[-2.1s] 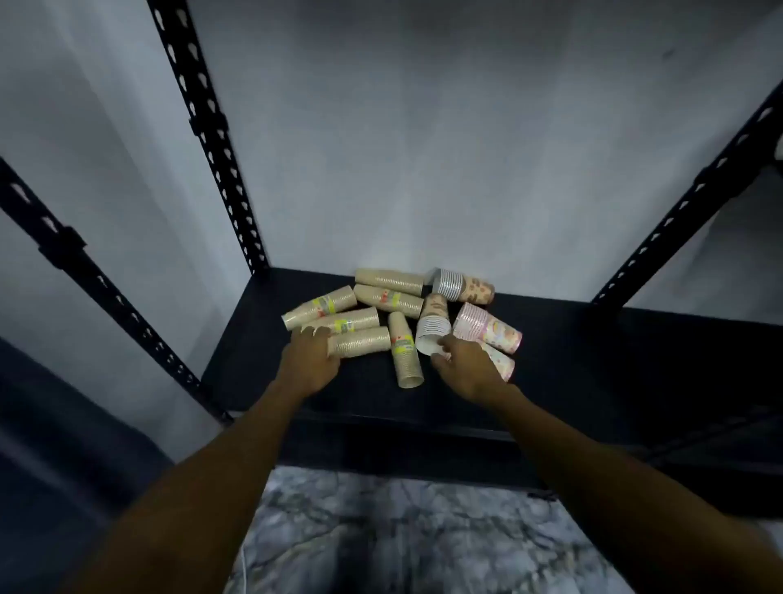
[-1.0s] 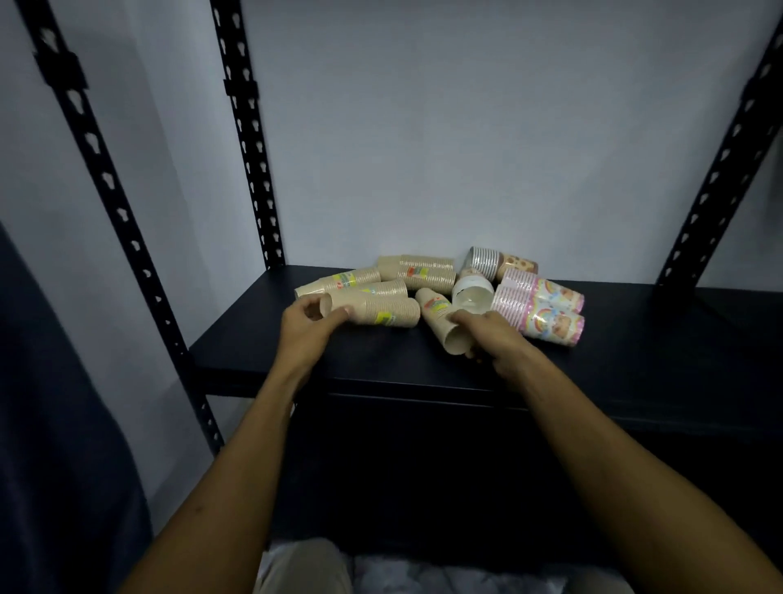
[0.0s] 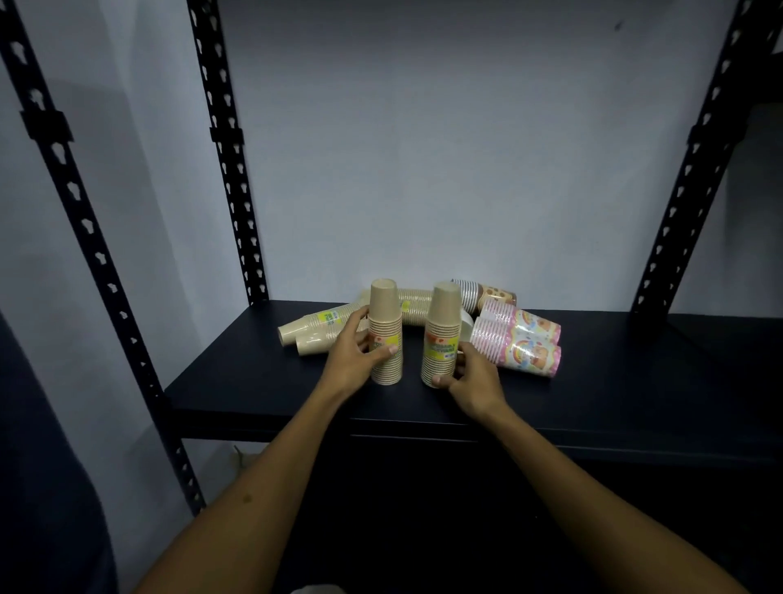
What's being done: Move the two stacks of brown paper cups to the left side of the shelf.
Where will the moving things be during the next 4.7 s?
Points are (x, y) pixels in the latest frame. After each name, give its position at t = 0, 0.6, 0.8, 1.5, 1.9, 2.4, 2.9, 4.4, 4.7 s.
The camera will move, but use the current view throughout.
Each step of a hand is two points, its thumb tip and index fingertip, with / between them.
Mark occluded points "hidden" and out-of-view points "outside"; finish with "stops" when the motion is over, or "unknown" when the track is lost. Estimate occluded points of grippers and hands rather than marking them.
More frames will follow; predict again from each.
stack of brown paper cups: (385, 332) (386, 327) (387, 327) (389, 328) (391, 328) (390, 328) (281, 341) (238, 301) (238, 300)
stack of brown paper cups: (442, 334) (427, 329) (428, 328) (423, 330) (424, 329) (423, 329) (318, 339) (269, 295) (269, 296)
left hand: (396, 351)/(377, 313) (402, 372)/(381, 340) (403, 373)/(381, 342) (396, 375)/(383, 341) (396, 373)/(383, 344) (395, 373)/(382, 345) (289, 389)/(274, 361) (247, 335)/(233, 318) (248, 334)/(232, 319)
right hand: (431, 382)/(443, 348) (422, 371)/(432, 344) (421, 370)/(432, 344) (423, 367)/(429, 347) (421, 369)/(430, 353) (420, 369)/(430, 353) (319, 380)/(326, 363) (273, 324)/(281, 310) (275, 326)/(280, 310)

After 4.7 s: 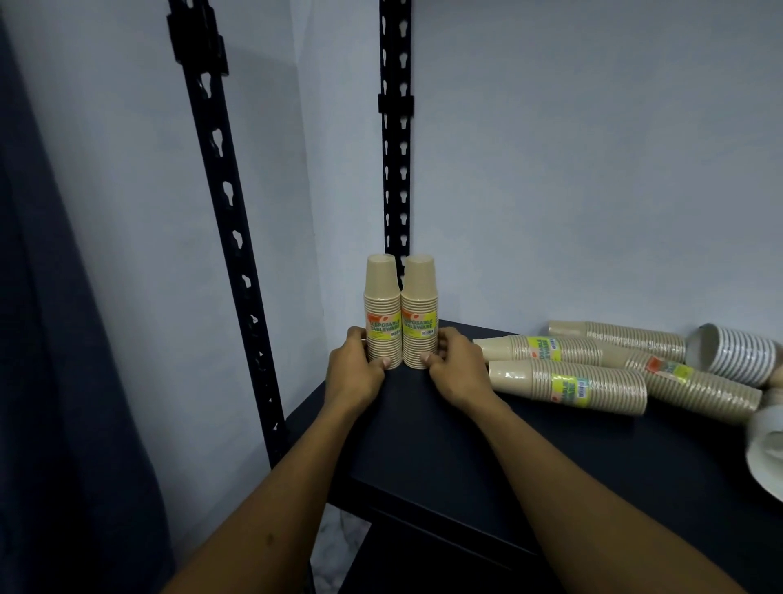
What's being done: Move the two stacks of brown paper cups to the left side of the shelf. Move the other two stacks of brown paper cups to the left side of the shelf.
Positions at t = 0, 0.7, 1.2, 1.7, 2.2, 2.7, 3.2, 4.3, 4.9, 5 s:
stack of brown paper cups: (568, 386) (568, 386) (568, 386) (568, 386) (568, 386) (597, 401) (727, 357) (712, 366) stops
stack of brown paper cups: (540, 350) (540, 350) (540, 350) (540, 350) (540, 350) (540, 350) (567, 357) (592, 371) (686, 382) (672, 377)
left hand: (389, 358)/(371, 334) (388, 358)/(373, 332) (388, 357)/(373, 336) (388, 358)/(372, 338) (383, 381)/(385, 366) (476, 408)/(473, 397) (508, 369)/(460, 325) (505, 332)/(497, 300) (644, 384)/(579, 304) (638, 383)/(599, 336)
right hand: (423, 353)/(430, 332) (415, 354)/(428, 334) (420, 354)/(427, 340) (427, 350)/(434, 342) (488, 380)/(477, 360) (622, 430)/(598, 377) (657, 382)/(672, 369) (647, 399)/(666, 366) (641, 395)/(653, 365) (641, 395)/(652, 365)

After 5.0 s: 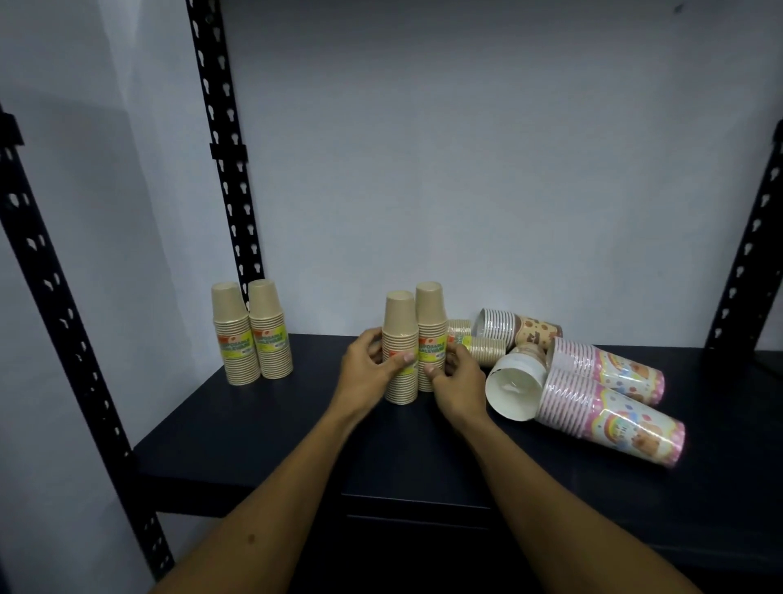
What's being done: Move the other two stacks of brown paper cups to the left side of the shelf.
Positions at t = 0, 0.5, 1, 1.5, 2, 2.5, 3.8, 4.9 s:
stack of brown paper cups: (432, 337) (424, 335) (420, 336) (419, 336) (418, 337) (418, 334) (271, 351) (270, 345)
stack of brown paper cups: (400, 347) (385, 337) (381, 337) (383, 336) (383, 337) (383, 336) (229, 359) (231, 350)
left hand: (415, 356)/(395, 328) (388, 384)/(376, 354) (391, 376)/(371, 361) (389, 373)/(372, 358) (390, 374)/(373, 361) (390, 375)/(373, 362) (241, 401)/(223, 393) (242, 395)/(219, 387)
right hand: (428, 366)/(436, 343) (421, 366)/(433, 343) (414, 369)/(430, 346) (416, 371)/(426, 349) (422, 373)/(421, 346) (416, 368)/(426, 348) (273, 384)/(284, 365) (277, 386)/(288, 368)

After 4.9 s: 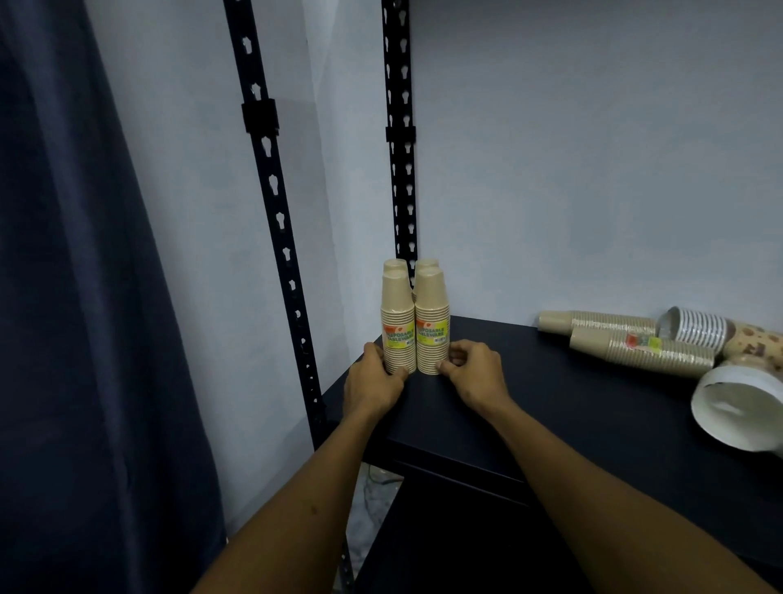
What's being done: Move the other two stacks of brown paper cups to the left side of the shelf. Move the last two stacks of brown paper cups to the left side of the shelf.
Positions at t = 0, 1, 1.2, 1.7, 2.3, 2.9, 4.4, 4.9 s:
stack of brown paper cups: (641, 350) (641, 350) (641, 350) (641, 350) (641, 350) (583, 327) (515, 315) (508, 327)
stack of brown paper cups: (596, 323) (596, 323) (596, 323) (596, 323) (596, 323) (596, 323) (567, 277) (563, 333)
stack of tan patterned birthday cups: (724, 338) (724, 338) (724, 338) (724, 338) (705, 329) (699, 333) (732, 340) (732, 340)
left hand: (406, 366)/(385, 356) (402, 368)/(382, 360) (387, 370)/(374, 358) (460, 391)/(461, 391) (583, 342)/(551, 340) (554, 303)/(541, 306) (523, 347)/(507, 322) (517, 362)/(500, 340)
right hand: (437, 362)/(445, 347) (439, 362)/(452, 347) (454, 365)/(468, 350) (534, 385)/(539, 371) (719, 323)/(712, 307) (709, 340)/(711, 339) (574, 294)/(583, 278) (568, 364)/(564, 334)

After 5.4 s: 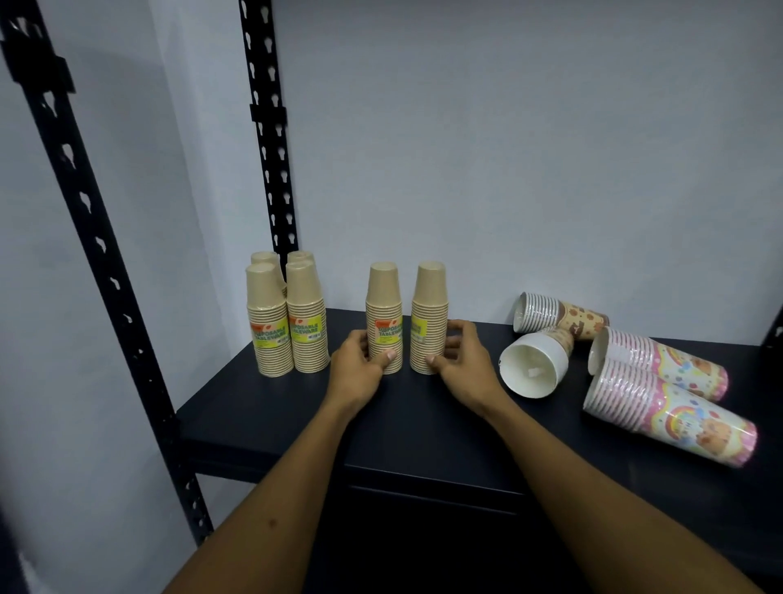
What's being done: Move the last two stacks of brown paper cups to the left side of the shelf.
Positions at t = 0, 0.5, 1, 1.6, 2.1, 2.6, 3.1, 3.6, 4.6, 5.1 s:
stack of brown paper cups: (384, 318) (386, 318) (390, 318) (392, 317) (389, 319) (368, 333) (272, 350) (262, 345) stops
stack of brown paper cups: (428, 318) (427, 316) (427, 316) (427, 318) (425, 319) (407, 332) (317, 345) (307, 340) stops
left hand: (394, 351)/(377, 331) (394, 352)/(381, 333) (390, 353)/(382, 329) (390, 352)/(382, 331) (389, 353)/(378, 335) (365, 369)/(357, 354) (274, 387)/(266, 370) (263, 381)/(260, 362) (267, 387)/(259, 358) (268, 386)/(255, 359)
right hand: (426, 358)/(441, 326) (427, 352)/(434, 326) (427, 350)/(433, 323) (426, 349)/(433, 324) (429, 352)/(432, 326) (410, 368)/(413, 345) (325, 382)/(330, 356) (314, 377)/(320, 355) (315, 377)/(323, 355) (314, 378)/(324, 362)

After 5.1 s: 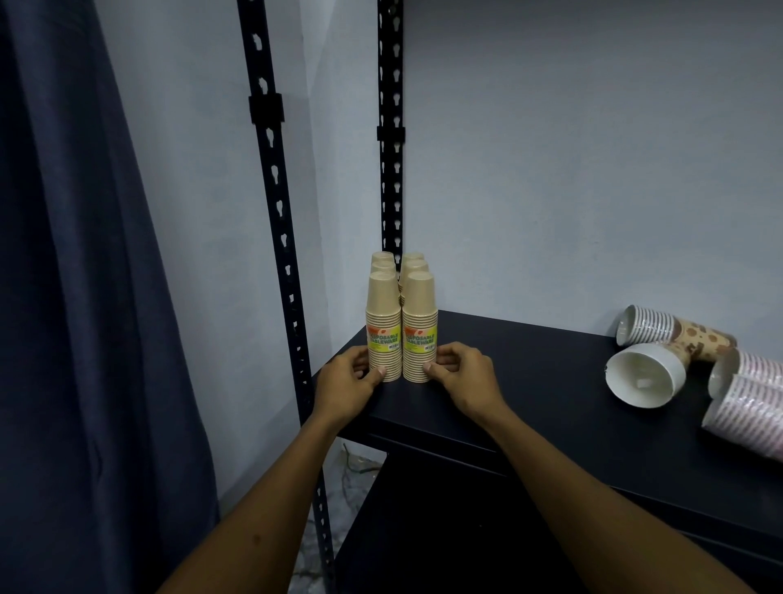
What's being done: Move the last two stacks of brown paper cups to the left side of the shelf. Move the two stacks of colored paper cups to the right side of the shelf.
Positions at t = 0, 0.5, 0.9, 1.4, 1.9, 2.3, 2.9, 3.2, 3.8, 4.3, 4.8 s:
stack of tan patterned birthday cups: (648, 372) (648, 372) (648, 372) (648, 372) (658, 366) (630, 350) (638, 361) (625, 366) (635, 364) stops
stack of pink rainbow cups: (746, 419) (746, 419) (746, 419) (746, 419) outside outside (728, 394) (716, 384) (712, 383) (708, 380) (716, 387)
left hand: (385, 367)/(373, 343) (373, 374)/(358, 352) (408, 391)/(422, 393) (605, 391)/(600, 378) (675, 363)/(611, 355) (642, 346)/(597, 362) (639, 397)/(610, 366) (640, 419)/(604, 380) (631, 402)/(594, 349) (643, 404)/(614, 362) (643, 404)/(622, 367)
right hand: (424, 364)/(431, 351) (436, 361)/(447, 349) (494, 386)/(496, 374) (751, 459)/(742, 427) outside outside (729, 385)/(778, 341) (722, 385)/(756, 352) (712, 409)/(737, 374) (716, 405)/(739, 372) (726, 415)/(750, 382)

